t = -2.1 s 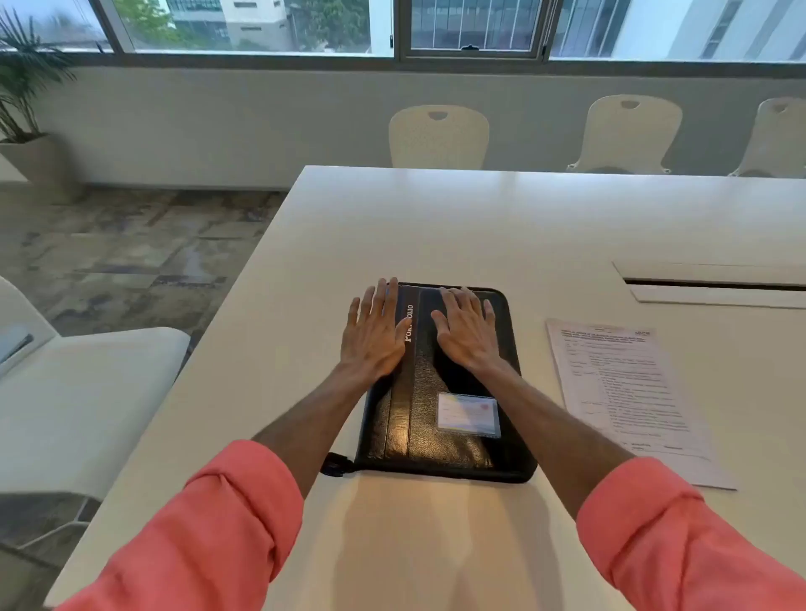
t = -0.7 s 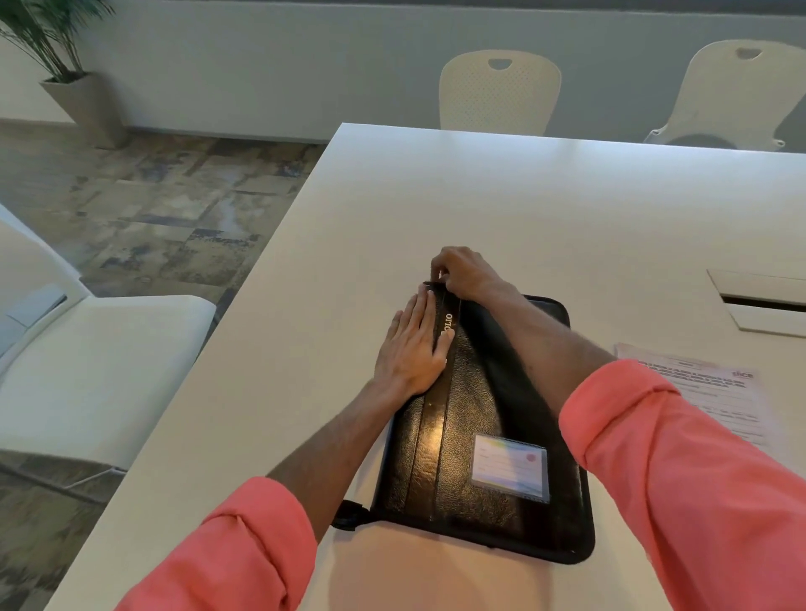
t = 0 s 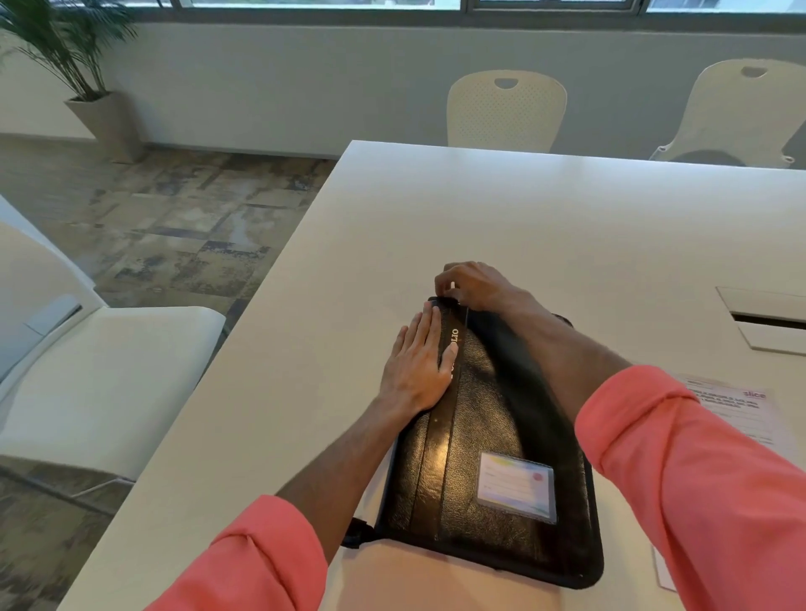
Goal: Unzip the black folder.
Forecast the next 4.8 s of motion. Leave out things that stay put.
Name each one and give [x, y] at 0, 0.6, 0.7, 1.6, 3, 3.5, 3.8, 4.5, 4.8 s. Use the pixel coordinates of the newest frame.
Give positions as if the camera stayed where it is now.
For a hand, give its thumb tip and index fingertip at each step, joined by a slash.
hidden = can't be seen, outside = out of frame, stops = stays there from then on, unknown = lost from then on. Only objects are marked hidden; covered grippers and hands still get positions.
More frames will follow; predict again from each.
left hand: [451, 343]/[433, 306] [450, 344]/[431, 307] [451, 344]/[431, 307] [452, 345]/[432, 309] [443, 415]/[455, 377] [443, 416]/[454, 378] [434, 417]/[447, 383] stops
right hand: [448, 289]/[447, 294] [523, 295]/[522, 305] [539, 299]/[536, 308] [593, 361]/[590, 360] [611, 483]/[602, 483] [609, 579]/[605, 579] [579, 605]/[576, 609] [438, 577]/[442, 574] [381, 577]/[386, 569]

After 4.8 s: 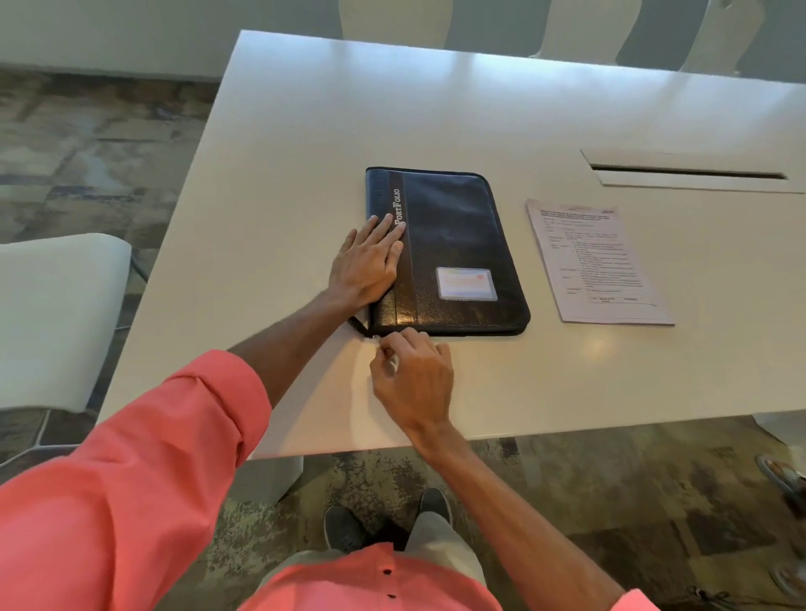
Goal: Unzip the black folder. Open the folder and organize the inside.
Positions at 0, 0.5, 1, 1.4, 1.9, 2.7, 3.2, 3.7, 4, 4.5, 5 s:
black zippered portfolio folder: [441, 248] [440, 248] [436, 251] [445, 249] [458, 239] [403, 229] [380, 249] [375, 257] [376, 256] [368, 254] [368, 254]
left hand: [397, 242]/[400, 219] [396, 243]/[399, 218] [391, 241]/[373, 212] [405, 238]/[383, 208] [419, 222]/[392, 185] [324, 116]/[305, 60] [244, 184]/[233, 189] [265, 230]/[222, 208] [268, 218]/[231, 198] [416, 197]/[386, 168] [551, 225]/[530, 195]
right hand: [383, 353]/[384, 351] [363, 353]/[369, 354] [504, 261]/[509, 260] [509, 254]/[524, 256] [518, 214]/[526, 225] [343, 150]/[328, 153] [267, 252]/[256, 221] [286, 274]/[279, 239] [299, 261]/[293, 227] [461, 214]/[468, 186] [593, 221]/[603, 200]

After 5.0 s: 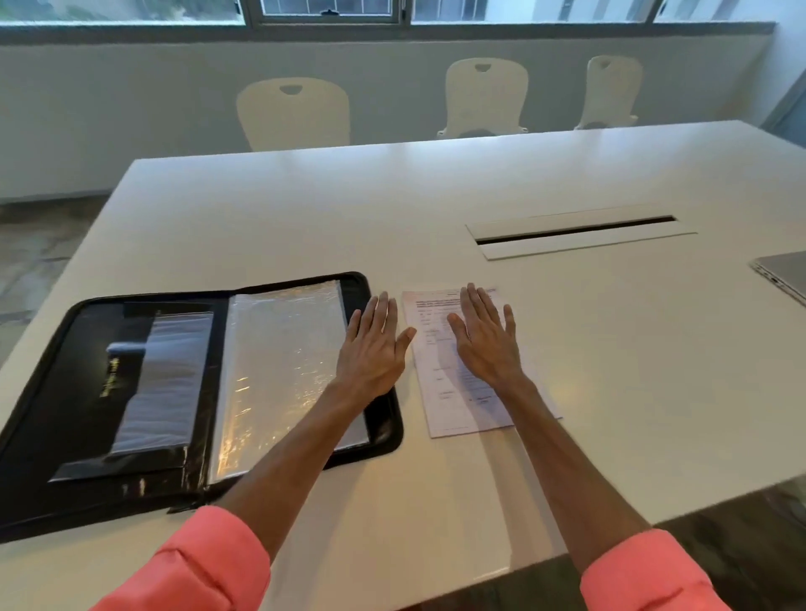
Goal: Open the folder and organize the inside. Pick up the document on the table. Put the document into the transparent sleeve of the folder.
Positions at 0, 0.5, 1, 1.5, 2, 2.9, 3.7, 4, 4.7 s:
printed paper document: [469, 365] [480, 361] [487, 355] [488, 299] [524, 244] [443, 247] [259, 271] [231, 274] [309, 163]
left hand: [409, 328]/[389, 296] [444, 347]/[426, 314] [445, 349]/[429, 315] [435, 291]/[441, 283] [462, 246]/[459, 231] [390, 264]/[398, 250] [221, 288]/[234, 277] [202, 287]/[213, 279] [250, 304]/[260, 288]
right hand: [456, 314]/[468, 288] [520, 327]/[527, 325] [511, 328]/[518, 323] [528, 288]/[526, 285] [543, 254]/[545, 244] [486, 250]/[476, 243] [312, 268]/[311, 265] [287, 269]/[288, 266] [352, 200]/[352, 198]

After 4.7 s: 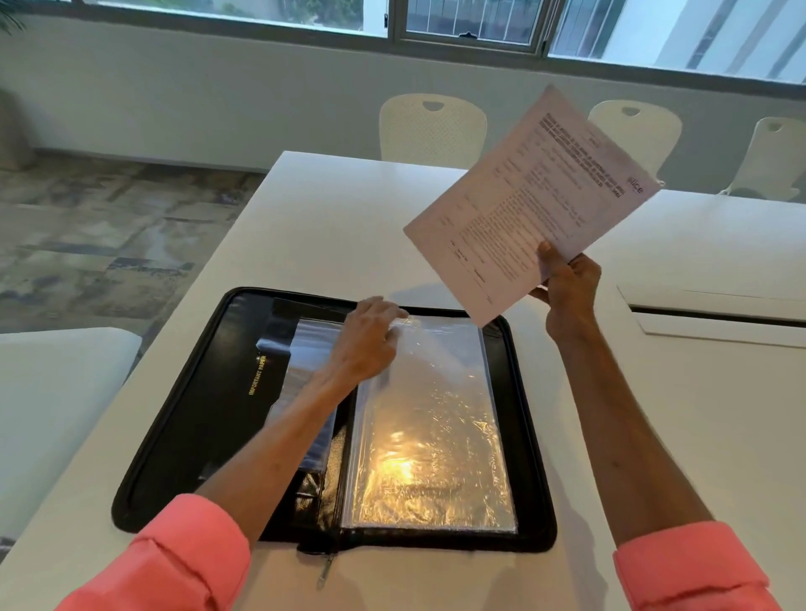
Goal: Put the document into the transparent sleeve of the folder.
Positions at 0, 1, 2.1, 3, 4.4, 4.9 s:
printed paper document: [531, 204] [523, 203] [447, 202] [445, 241] [430, 267] [428, 273]
left hand: [394, 327]/[404, 312] [412, 351]/[416, 333] [426, 352]/[431, 326] [388, 308]/[386, 306] [440, 321]/[432, 314] [469, 305]/[467, 310]
right hand: [541, 246]/[540, 243] [530, 243]/[534, 236] [469, 234]/[466, 235] [476, 247]/[470, 245] [460, 267]/[458, 264] [459, 276]/[456, 270]

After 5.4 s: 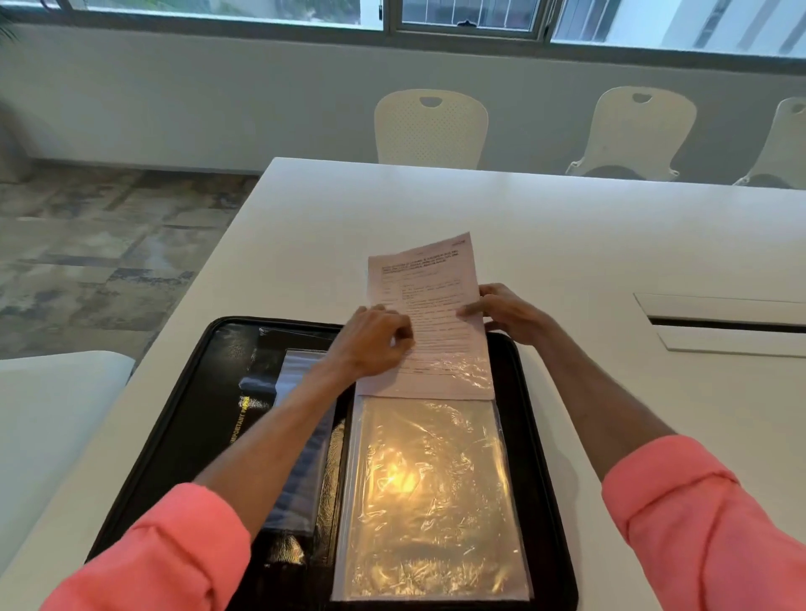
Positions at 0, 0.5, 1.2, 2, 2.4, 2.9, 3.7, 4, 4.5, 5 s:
printed paper document: [428, 321] [425, 321] [427, 348] [429, 395] [430, 430] [433, 460] [432, 470] stops
left hand: [408, 337]/[407, 336] [406, 340]/[405, 334] [412, 340]/[407, 335] [410, 337]/[407, 331] [410, 334]/[403, 331] [409, 334]/[403, 334] [406, 338]/[401, 319] [385, 373]/[378, 342] [295, 431]/[285, 394] [158, 443]/[147, 410]
right hand: [459, 316]/[453, 306] [455, 286]/[453, 287] [459, 274]/[451, 269] [434, 305]/[426, 304] [437, 324]/[428, 326] [433, 348]/[426, 354] [461, 333]/[456, 328] [464, 343]/[455, 334] [366, 406]/[354, 395] [255, 460]/[259, 410]

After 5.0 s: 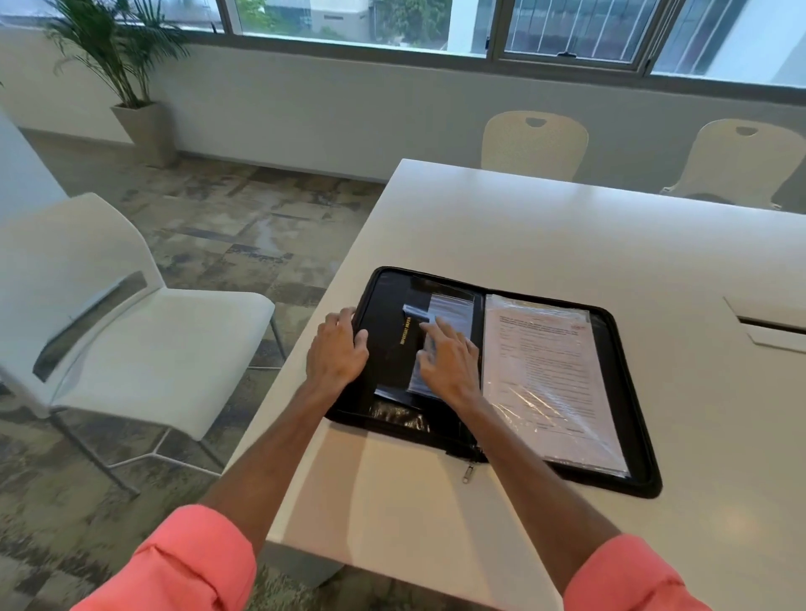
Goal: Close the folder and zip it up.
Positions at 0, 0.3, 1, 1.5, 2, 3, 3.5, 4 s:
black zippered portfolio folder: [476, 375] [477, 373] [507, 367] [580, 371] [579, 383] [572, 381] [582, 393] [583, 394]
left hand: [363, 330]/[352, 310] [356, 320]/[352, 309] [447, 240]/[468, 236] [580, 344]/[577, 308] [567, 388]/[554, 349] [512, 400]/[521, 376] [465, 457]/[480, 436] [468, 452]/[477, 445]
right hand: [422, 354]/[424, 323] [415, 356]/[418, 326] [477, 311]/[472, 294] [637, 280]/[611, 311] [645, 384]/[639, 381] [555, 406]/[565, 377] [479, 461]/[494, 487] [474, 459]/[490, 472]

